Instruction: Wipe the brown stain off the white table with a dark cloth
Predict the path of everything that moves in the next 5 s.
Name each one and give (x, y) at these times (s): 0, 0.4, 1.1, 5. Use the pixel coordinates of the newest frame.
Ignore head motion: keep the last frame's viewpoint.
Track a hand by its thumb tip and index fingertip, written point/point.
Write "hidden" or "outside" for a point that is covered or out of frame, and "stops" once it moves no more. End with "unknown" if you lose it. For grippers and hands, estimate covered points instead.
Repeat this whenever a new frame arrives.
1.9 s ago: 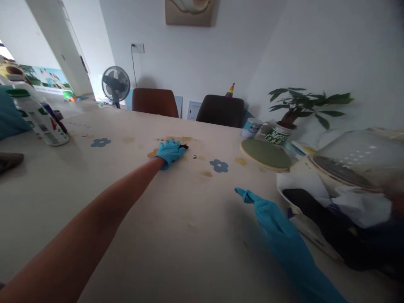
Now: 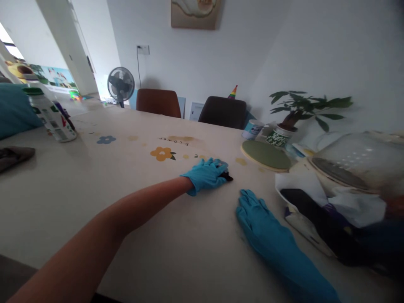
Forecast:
dark cleaning cloth: hidden (240, 184) (156, 146) (208, 193)
right hand: (246, 220)/(233, 205) (249, 220)/(233, 206) (250, 222)/(235, 209) (255, 222)/(234, 211)

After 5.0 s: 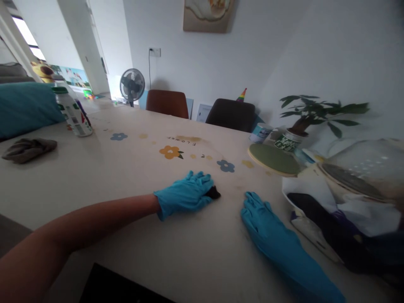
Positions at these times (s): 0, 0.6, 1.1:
dark cleaning cloth: (213, 193) (235, 209) (165, 153)
left hand: (211, 200)/(213, 183) (229, 214)/(235, 199) (161, 155)/(163, 150)

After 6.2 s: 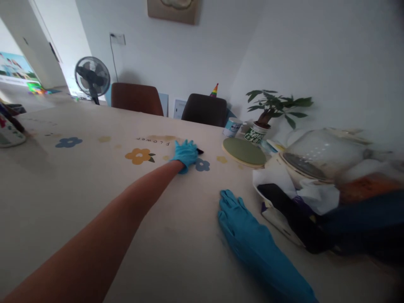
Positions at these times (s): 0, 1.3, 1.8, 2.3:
dark cleaning cloth: (199, 151) (215, 158) (163, 132) (126, 151)
left hand: (196, 154)/(197, 148) (207, 159)/(214, 153) (160, 137)/(159, 130) (120, 153)/(127, 148)

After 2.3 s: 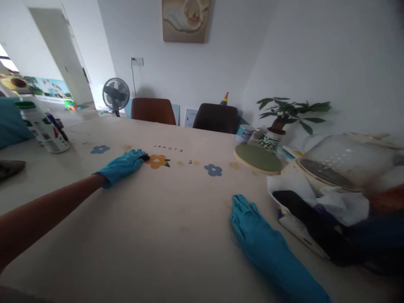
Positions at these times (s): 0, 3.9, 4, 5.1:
dark cleaning cloth: (145, 157) (150, 151) (149, 156) (204, 176)
left hand: (140, 159)/(146, 155) (149, 150)/(150, 149) (145, 158)/(149, 153) (203, 178)/(205, 173)
right hand: (243, 230)/(225, 217) (251, 224)/(229, 206) (249, 223)/(230, 209) (237, 219)/(228, 205)

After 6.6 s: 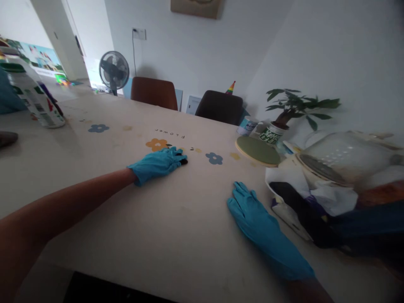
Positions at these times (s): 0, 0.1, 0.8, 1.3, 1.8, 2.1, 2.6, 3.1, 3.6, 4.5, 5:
dark cleaning cloth: (184, 161) (184, 154) (181, 140) (190, 174) (204, 160) (205, 148) (204, 160) (202, 187) (221, 171) (217, 179) (213, 187)
left hand: (181, 163)/(186, 159) (180, 156)/(185, 151) (179, 143)/(181, 138) (188, 176)/(192, 170) (204, 162)/(206, 158) (205, 148)/(205, 146) (203, 162)/(205, 158) (204, 192)/(209, 186) (221, 172)/(223, 167) (217, 182)/(221, 175) (213, 190)/(218, 184)

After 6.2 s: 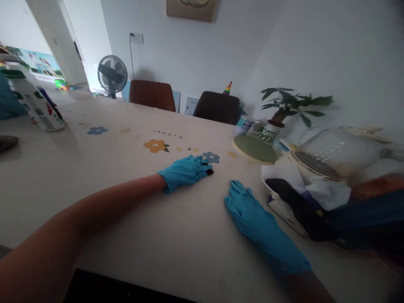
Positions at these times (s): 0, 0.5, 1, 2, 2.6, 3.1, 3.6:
dark cleaning cloth: (209, 172) (202, 175) (202, 156) (186, 176) (195, 160) (199, 152) (191, 167)
left hand: (210, 172)/(212, 168) (201, 178)/(205, 173) (200, 158)/(201, 154) (184, 179)/(190, 173) (193, 161)/(195, 158) (197, 154)/(197, 149) (188, 171)/(194, 165)

